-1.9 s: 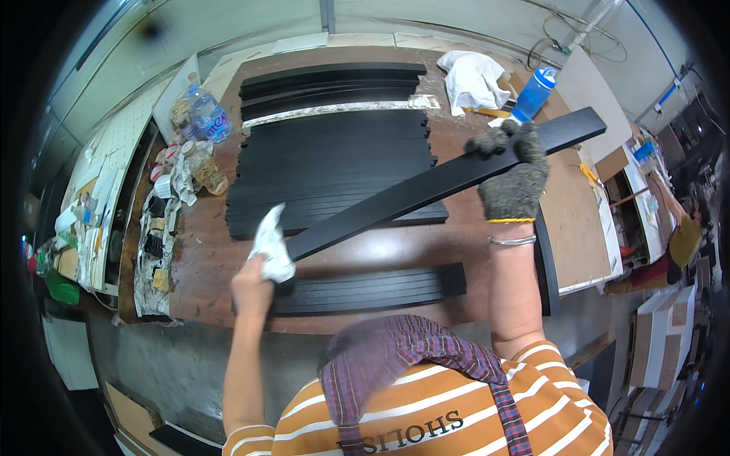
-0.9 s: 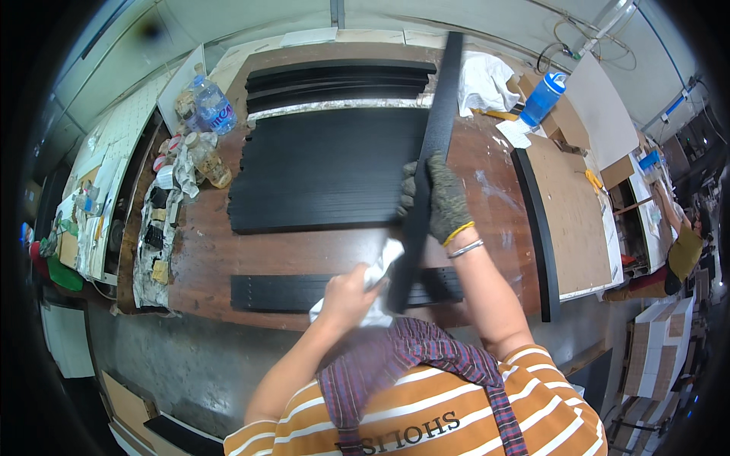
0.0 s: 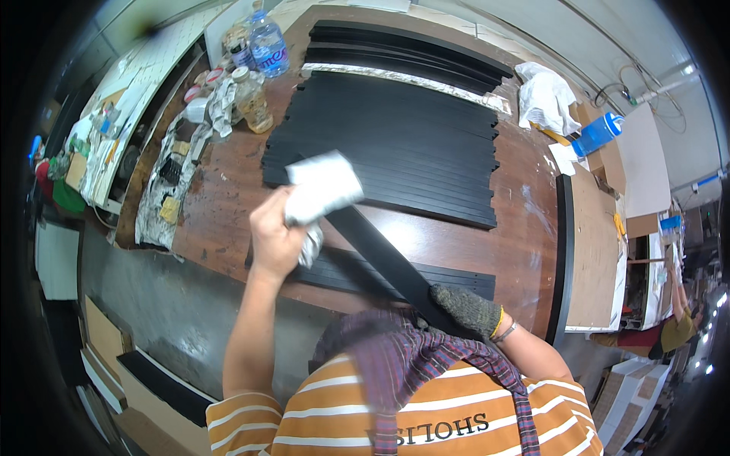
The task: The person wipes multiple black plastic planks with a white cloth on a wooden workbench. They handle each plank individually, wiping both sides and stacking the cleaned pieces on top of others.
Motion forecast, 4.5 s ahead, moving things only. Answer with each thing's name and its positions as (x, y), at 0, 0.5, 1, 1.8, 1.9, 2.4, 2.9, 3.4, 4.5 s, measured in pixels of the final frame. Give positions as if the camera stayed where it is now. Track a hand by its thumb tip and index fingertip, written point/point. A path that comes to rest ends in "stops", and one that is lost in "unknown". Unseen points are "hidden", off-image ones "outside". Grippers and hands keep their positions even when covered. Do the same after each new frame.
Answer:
white cloth: (321, 192) (192, 267) (228, 261) (215, 192) (222, 193) (246, 174) (401, 197) (324, 215) (365, 291)
long black plank: (379, 251) (377, 222) (378, 211) stops
long black plank: (348, 254) (348, 254) (359, 254) (377, 257) (377, 253) (395, 231) (481, 209) (518, 227) (528, 233)
left hand: (287, 194)/(286, 181) (161, 271)/(163, 254) (210, 261)/(191, 240) (224, 203)/(221, 188) (241, 206)/(236, 189) (261, 172)/(255, 163) (406, 215)/(412, 191) (347, 258)/(338, 234) (360, 286)/(358, 280)
right hand: (435, 303)/(421, 299) (395, 242)/(412, 236) (421, 262)/(425, 257) (447, 306)/(460, 283) (445, 303)/(459, 282) (434, 289)/(451, 266) (480, 160)/(466, 145) (557, 161)/(540, 163) (591, 173)/(571, 172)

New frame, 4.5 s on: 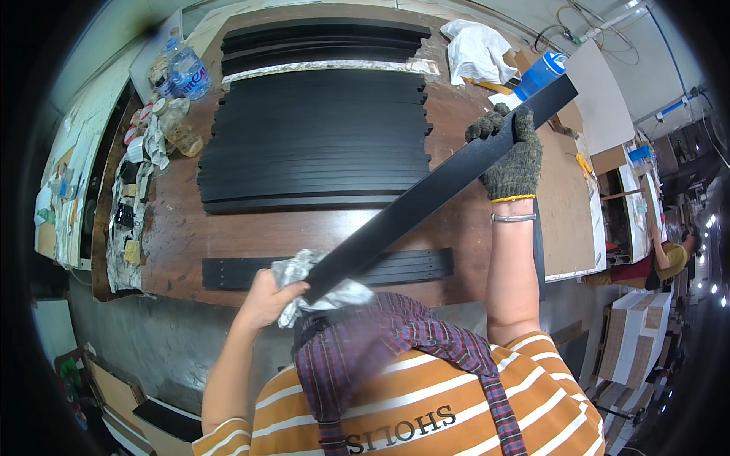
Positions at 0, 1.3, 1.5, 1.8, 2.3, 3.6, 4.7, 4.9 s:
white cloth: (314, 285) (292, 237) (406, 201) (308, 252) (396, 275) (330, 223) (351, 161) (265, 140)
long black plank: (439, 187) (450, 176) (443, 142) (449, 171) (436, 182) (439, 181) (387, 196) (354, 227)
left hand: (306, 282)/(305, 276) (311, 221)/(314, 230) (375, 262)/(373, 234) (287, 272)/(294, 240) (350, 271)/(373, 241) (313, 233)/(322, 191) (368, 247)/(374, 209) (309, 186)/(301, 152)
right hand: (526, 110)/(502, 113) (478, 132)/(469, 114) (460, 128)/(444, 117) (508, 119)/(489, 104) (493, 126)/(466, 108) (482, 127)/(456, 115) (403, 206)/(381, 188) (395, 271)/(377, 260)

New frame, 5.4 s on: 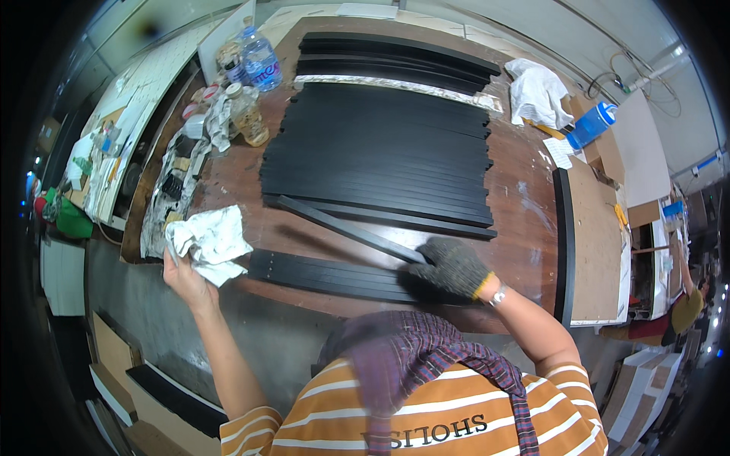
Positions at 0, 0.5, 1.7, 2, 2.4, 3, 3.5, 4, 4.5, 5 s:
white cloth: (212, 242) (213, 285) (216, 227) (292, 199) (407, 212) (399, 269) (423, 210) (307, 235) (385, 266) (415, 269)
long black plank: (386, 245) (367, 223) (374, 223) stops
long black plank: (359, 269) (359, 269) (384, 253) (387, 258) (359, 184) (494, 203) (485, 197) (503, 218) (502, 210) (514, 197)
left hand: (180, 241)/(180, 227) (186, 283)/(185, 271) (216, 217)/(216, 199) (308, 223)/(312, 209) (367, 173)/(369, 166) (402, 288)/(406, 273) (435, 231)/(454, 186) (309, 238)/(306, 203) (381, 266)/(396, 253) (405, 274)/(409, 240)
right hand: (410, 271)/(419, 258) (393, 245)/(403, 243) (443, 302)/(459, 286) (441, 307)/(458, 293) (401, 261)/(424, 241) (550, 139)/(514, 140) (523, 152)/(506, 157) (599, 178)/(581, 178) (511, 172)/(512, 171) (533, 168)/(511, 136)

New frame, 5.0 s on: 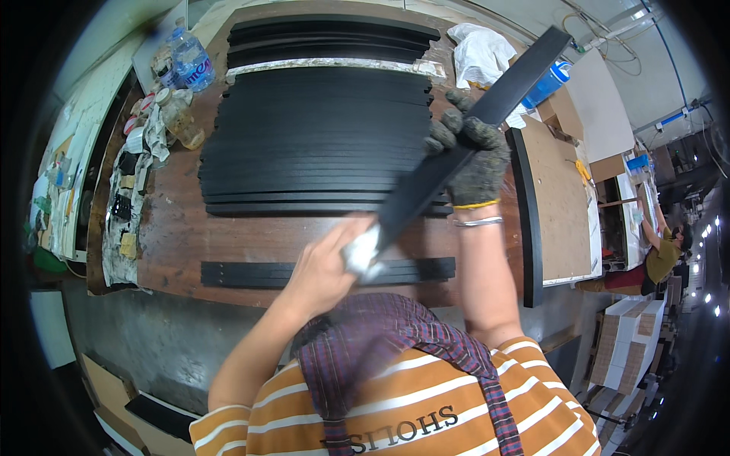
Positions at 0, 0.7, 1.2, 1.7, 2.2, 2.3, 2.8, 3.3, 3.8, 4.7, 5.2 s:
white cloth: (363, 251) (218, 308) (214, 300) (238, 227) (315, 194) (276, 153) (309, 286) (354, 239) (341, 280) (208, 292) (213, 274)
long black plank: (451, 160) (308, 232) (312, 221) (312, 221) (312, 221) (312, 221) (312, 221) (312, 221) (312, 221) (312, 221) (302, 216)
long black plank: (285, 268) (285, 268) (309, 262) (315, 252) (271, 166) (271, 157) (397, 178) (428, 163) (416, 151) (323, 239) (319, 235)
left hand: (354, 258)/(352, 221) (189, 301)/(187, 290) (182, 298)/(186, 281) (274, 242)/(265, 222) (295, 178)/(289, 172) (275, 138)/(277, 133) (311, 280)/(311, 263) (328, 250)/(358, 208) (315, 296)/(323, 259) (196, 297)/(172, 281) (216, 279)/(187, 258)
right hand: (477, 127)/(449, 96) (336, 242)/(346, 230) (364, 263)/(370, 256) (381, 283)/(391, 252) (319, 243)/(338, 209) (316, 205)/(329, 171) (463, 88)/(442, 94) (496, 97)/(479, 102) (434, 87)/(420, 90) (345, 246)/(352, 235) (353, 235)/(357, 230)

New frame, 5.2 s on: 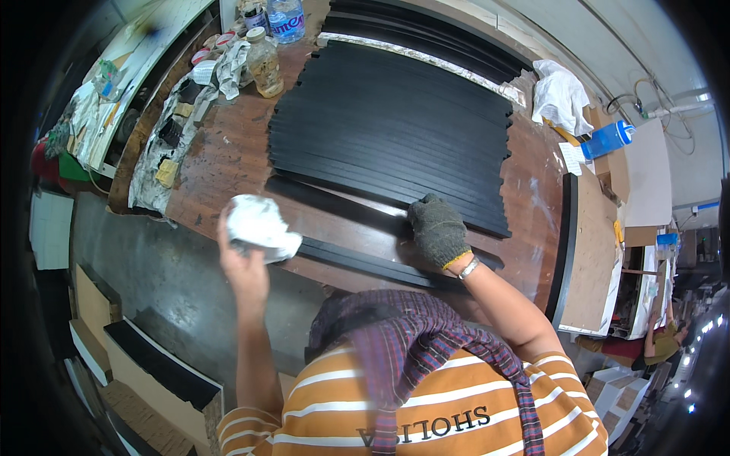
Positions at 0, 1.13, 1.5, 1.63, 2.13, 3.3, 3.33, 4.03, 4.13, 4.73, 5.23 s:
white cloth: (262, 227) (425, 240) (236, 184) (213, 192) (257, 162) (268, 231) (282, 230) (266, 175) (397, 209) (407, 152) (335, 270)
long black plank: (386, 197) (410, 201) (410, 201) (410, 201) (410, 201) (410, 201) (410, 201) hidden hidden hidden hidden
long black plank: (379, 220) (513, 195) (441, 241) (430, 246) (388, 259) (389, 205) stops
long black plank: (359, 260) (359, 260) (359, 260) (359, 260) (359, 260) (376, 252) (376, 252) (384, 233) (365, 217) (397, 116) (498, 185)
left hand: (264, 234)/(239, 202) (421, 268)/(447, 264) (223, 206)/(238, 196) (205, 199)/(216, 180) (259, 160)/(254, 147) (256, 234)/(246, 215) (273, 230)/(263, 209) (269, 184)/(269, 169) (351, 227)/(364, 204) (416, 137)/(407, 121) (342, 283)/(338, 252)
right hand: (412, 230)/(416, 227) (519, 261)/(523, 263) (477, 306)/(476, 305) (461, 301)/(462, 296) (436, 321)/(432, 291) (421, 266)/(425, 259) (421, 263)/(425, 257) (441, 296)/(455, 279) (437, 293)/(451, 277) (414, 203)/(435, 178) (579, 128)/(559, 129)

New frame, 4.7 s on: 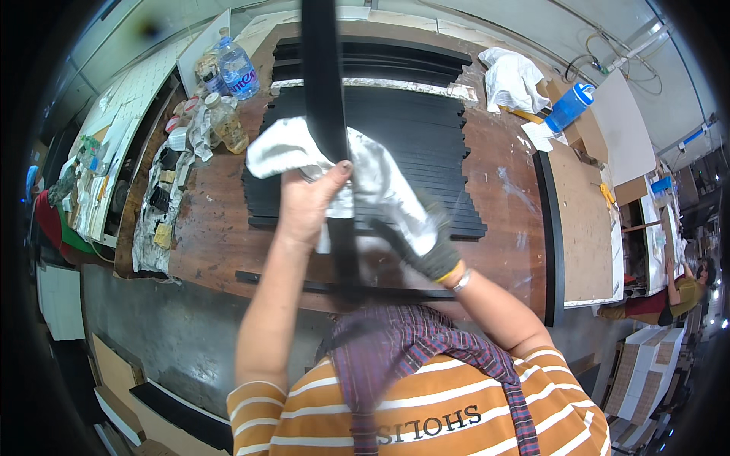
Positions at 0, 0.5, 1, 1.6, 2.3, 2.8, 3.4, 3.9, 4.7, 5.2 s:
white cloth: (348, 177) (323, 296) (409, 269) (197, 319) (223, 303) (349, 255) (312, 253) (258, 241) (268, 195) (351, 180)
long black plank: (331, 148) (451, 183) (457, 181) (361, 243) stops
long black plank: (348, 292) (348, 292) (348, 292) (348, 292) (348, 292) (336, 279) (332, 276) (314, 268) (271, 192) (366, 154)
left hand: (350, 161)/(343, 149) (331, 307)/(324, 280) (370, 283)/(390, 236) (190, 324)/(187, 314) (218, 307)/(213, 297) (339, 282)/(353, 261) (299, 251)/(290, 228) (252, 247)/(247, 222) (290, 181)/(295, 168) (328, 178)/(332, 147)
right hand: (370, 219)/(386, 192) (515, 104)/(495, 111) (519, 86)/(495, 91) (330, 257)/(340, 246) (316, 249)/(318, 239) (367, 294)/(372, 283) (388, 310)/(392, 283) (391, 310)/(397, 284) (332, 247)/(346, 216) (387, 154)/(370, 158)

